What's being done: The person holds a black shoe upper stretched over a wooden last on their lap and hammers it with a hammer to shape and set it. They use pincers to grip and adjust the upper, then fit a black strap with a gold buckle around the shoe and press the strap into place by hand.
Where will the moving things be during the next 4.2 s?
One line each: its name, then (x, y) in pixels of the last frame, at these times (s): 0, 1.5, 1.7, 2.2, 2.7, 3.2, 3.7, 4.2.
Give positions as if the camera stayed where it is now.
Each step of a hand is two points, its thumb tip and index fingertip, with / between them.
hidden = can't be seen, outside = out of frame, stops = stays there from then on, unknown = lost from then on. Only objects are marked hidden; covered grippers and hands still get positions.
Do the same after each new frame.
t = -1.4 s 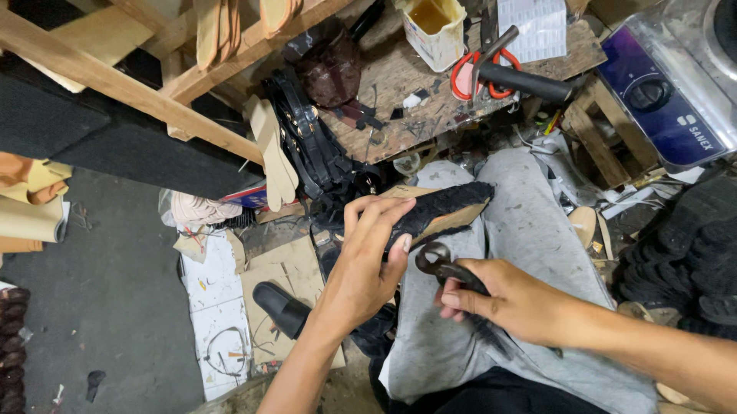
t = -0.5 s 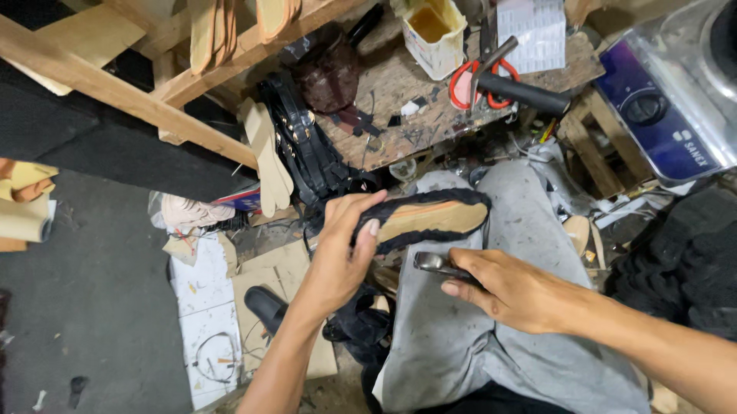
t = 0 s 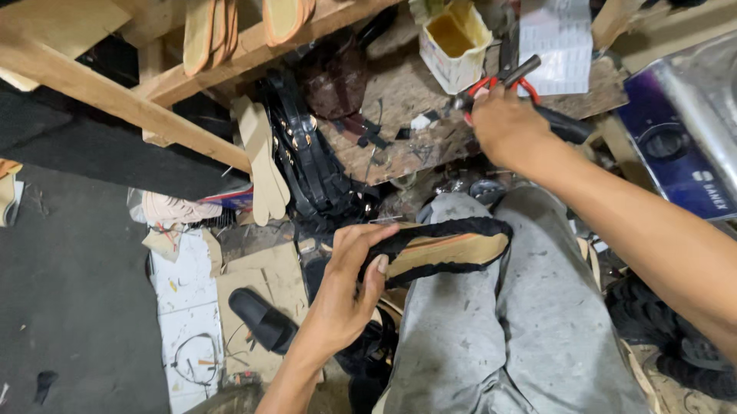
black lace shoe on wooden last: (433, 250) (456, 284) (458, 286) (453, 283) (453, 280) (468, 270) (482, 260) (492, 249)
metal pincers: (458, 106) (465, 334) (471, 332) (462, 331) (454, 330) (483, 332) (481, 313) (494, 298)
left hand: (379, 262)/(393, 226) (436, 325)/(438, 284) (434, 329)/(436, 286) (429, 324)/(428, 286) (421, 325)/(420, 290) (437, 314)/(433, 285) (443, 303)/(441, 269) (457, 288)/(458, 253)
right hand: (480, 111)/(484, 97) (477, 343)/(479, 334) (473, 354)/(484, 336) (457, 356)/(473, 341) (460, 343)/(471, 334) (504, 350)/(498, 336) (493, 319)/(496, 312) (506, 307)/(510, 301)

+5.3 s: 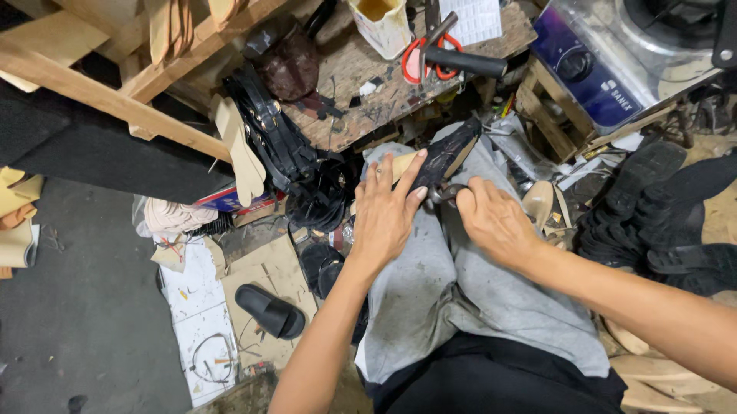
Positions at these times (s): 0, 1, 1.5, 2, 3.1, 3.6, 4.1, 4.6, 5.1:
black lace shoe on wooden last: (433, 164) (437, 159) (436, 153) (449, 157) (444, 167) (441, 165) (425, 161) (431, 159) (439, 155)
metal pincers: (453, 194) (452, 187) (458, 191) (509, 322) stops
black-handled hammer: (454, 59) (454, 59) (454, 59) (454, 59) (575, 210) (543, 164) (494, 175) (507, 215) (419, 210)
left hand: (420, 193)/(417, 152) (432, 177)/(428, 143) (436, 166)/(436, 133) (445, 172)/(446, 139) (450, 183)/(461, 145) (443, 182)/(447, 152) (394, 193)/(371, 161) (395, 188)/(374, 164) (395, 185)/(373, 159)
right hand: (469, 211)/(470, 205) (486, 206)/(479, 189) (490, 211)/(484, 195) (493, 122)/(491, 137) (503, 196)/(508, 185) (512, 189)/(518, 184) (479, 201)/(485, 178) (448, 218)/(450, 201) (427, 219)/(426, 194)

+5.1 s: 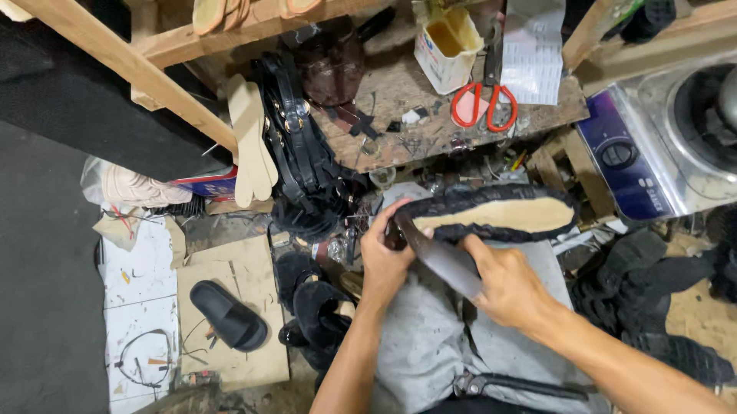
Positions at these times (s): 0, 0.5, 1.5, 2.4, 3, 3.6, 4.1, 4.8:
black lace shoe on wooden last: (484, 215) (486, 217) (482, 220) (495, 267) (505, 290) (475, 278) (429, 236) (419, 248)
black-handled hammer: (447, 265) (493, 290) (532, 272) (508, 396) (507, 396) (507, 396) (487, 373) (595, 222)
left hand: (429, 234)/(409, 199) (433, 236)/(414, 201) (428, 235)/(413, 204) (477, 313)/(478, 269) (497, 345)/(507, 273) (426, 237)/(483, 225) (372, 204)/(468, 212) (368, 222)/(449, 232)
right hand: (458, 280)/(464, 254) (471, 287)/(477, 263) (510, 274)/(516, 263) (539, 357)/(542, 346) (498, 348)/(533, 283) (498, 367)/(527, 315) (486, 396)/(476, 358) (593, 227)/(584, 205)

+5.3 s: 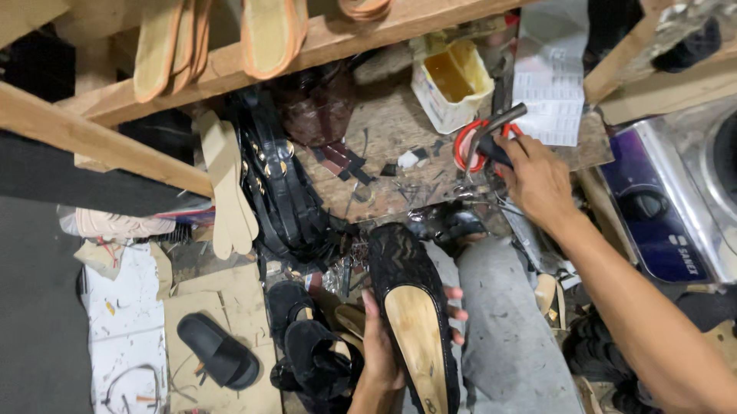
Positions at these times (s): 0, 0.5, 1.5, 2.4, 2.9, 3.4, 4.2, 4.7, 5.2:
black lace shoe on wooden last: (415, 316) (381, 308) (402, 340) (455, 365) (561, 275) (533, 227) (383, 394) (369, 373) (420, 387)
metal pincers: hidden hidden outside hidden hidden hidden outside outside (512, 293)
black-handled hammer: (493, 145) (510, 156) stops
left hand: (356, 295)/(442, 288) (413, 347)/(324, 296) (418, 337)/(408, 295) (375, 334)/(424, 283) (443, 316)/(425, 275) (435, 315)/(422, 280) (331, 394)/(402, 339) (327, 396)/(374, 350) (435, 380)/(423, 337)
right hand: (500, 169)/(497, 137) outside outside (527, 392)/(472, 362) (608, 338)/(568, 291) (576, 291)/(551, 257) (487, 404)/(473, 378) outside (523, 276)/(497, 272)

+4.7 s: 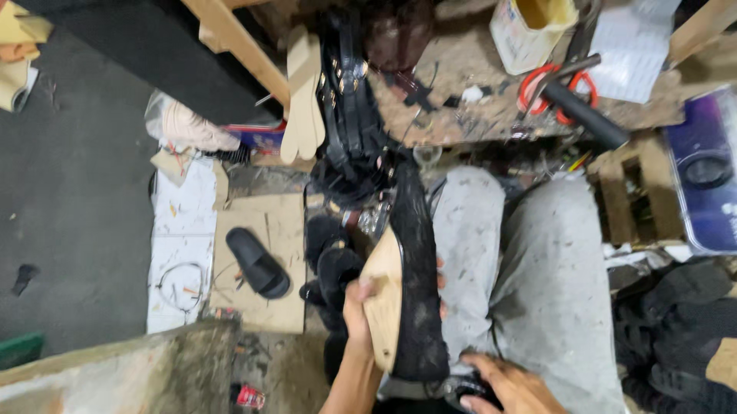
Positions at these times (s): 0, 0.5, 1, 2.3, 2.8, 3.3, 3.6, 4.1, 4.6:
black lace shoe on wooden last: (405, 276) (445, 308) (449, 296) stops
metal pincers: (466, 391) (554, 226) (484, 84) (502, 87) stops
black-handled hammer: (576, 106) (576, 106) (576, 106) (599, 93) (643, 90) stops
red-handled scissors: (563, 80) (563, 80) (563, 80) (563, 80) (569, 75) (579, 63) (597, 104) (561, 225) (543, 224)
black strap with gold buckle: hidden hidden hidden (337, 96) (443, 145) (448, 159) (440, 158) (437, 162) (440, 175)
left hand: (368, 283)/(411, 262) (462, 301)/(455, 270) (399, 260)/(379, 233) (332, 92)/(338, 82) (438, 155)/(437, 142) (444, 169)/(444, 158) (436, 164)/(438, 153) (432, 167)/(440, 149) (439, 179)/(449, 162)
right hand: (467, 398)/(466, 359) (568, 216)/(542, 213) (472, 103)/(482, 62) (596, 109)/(605, 75) (542, 88)/(566, 77) (555, 49)/(592, 37) (570, 105)/(573, 100) (571, 243)/(523, 228) (545, 245)/(559, 252)

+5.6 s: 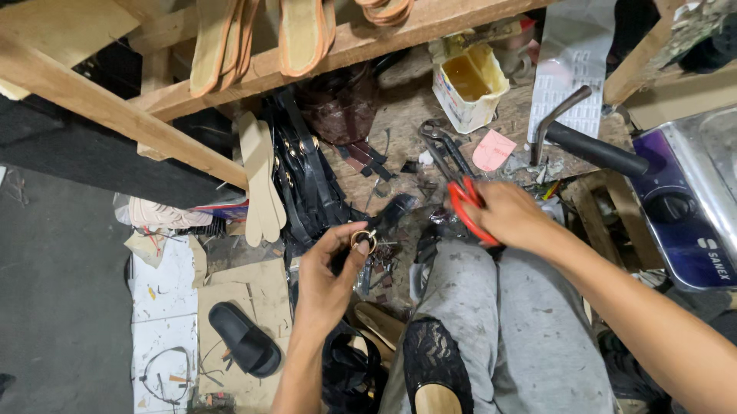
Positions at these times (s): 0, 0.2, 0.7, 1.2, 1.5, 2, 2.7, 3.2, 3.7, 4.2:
black lace shoe on wooden last: (435, 374) (435, 374) (435, 374) (435, 374) (435, 374) outside outside outside outside outside
red-handled scissors: (461, 195) (438, 147) (444, 180) hidden hidden hidden hidden hidden hidden hidden
black strap with gold buckle: (366, 239) (373, 242) (451, 377) outside outside outside outside outside outside outside
left hand: (367, 247)/(366, 226) (374, 257)/(371, 229) (386, 394)/(382, 375) outside outside outside outside outside outside outside
right hand: (449, 205)/(474, 205) (426, 154)/(448, 132) (517, 366)/(514, 364) outside outside outside outside outside outside outside

